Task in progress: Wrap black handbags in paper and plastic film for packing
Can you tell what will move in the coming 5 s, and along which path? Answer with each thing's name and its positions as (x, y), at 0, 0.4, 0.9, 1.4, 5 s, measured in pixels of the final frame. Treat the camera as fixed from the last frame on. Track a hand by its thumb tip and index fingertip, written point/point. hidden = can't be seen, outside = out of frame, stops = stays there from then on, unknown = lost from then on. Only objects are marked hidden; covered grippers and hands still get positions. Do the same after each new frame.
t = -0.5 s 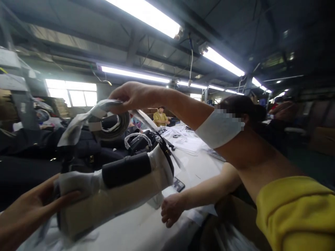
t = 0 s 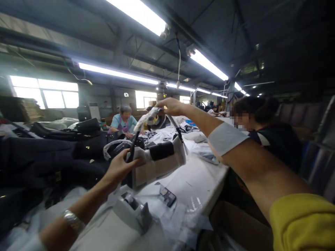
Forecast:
black handbag wrapped in paper and film: (157, 162) (182, 163) (187, 168) (181, 164) (178, 170)
left hand: (143, 158)/(138, 153) (179, 162)/(173, 159) (189, 171)/(185, 164) (187, 173)/(177, 161) unknown
right hand: (160, 115)/(155, 111) (180, 129)/(175, 127) (188, 139)/(182, 138) (192, 147)/(185, 141) outside

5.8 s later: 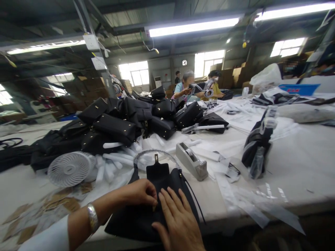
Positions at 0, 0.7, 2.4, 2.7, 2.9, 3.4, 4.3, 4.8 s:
black handbag with gold clasp: (153, 209) (152, 206) (153, 210) (153, 212) (153, 213) (153, 217) (154, 205) (155, 203)
left hand: (157, 204)/(155, 205) (153, 207)/(156, 209) (146, 225)/(156, 221) unknown

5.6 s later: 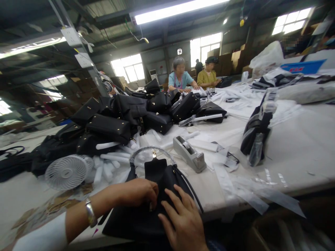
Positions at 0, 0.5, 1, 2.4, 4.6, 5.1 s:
black handbag with gold clasp: (151, 204) (152, 204) (151, 198) (146, 185) (150, 185) (152, 182)
left hand: (149, 201)/(154, 213) (152, 198)/(153, 207) (147, 194)/(149, 201) outside unknown
right hand: (163, 212)/(162, 202) (163, 211)/(164, 204) (162, 206)/(164, 198) (157, 190)/(156, 182) (180, 197)/(173, 175) (178, 185)/(166, 179)

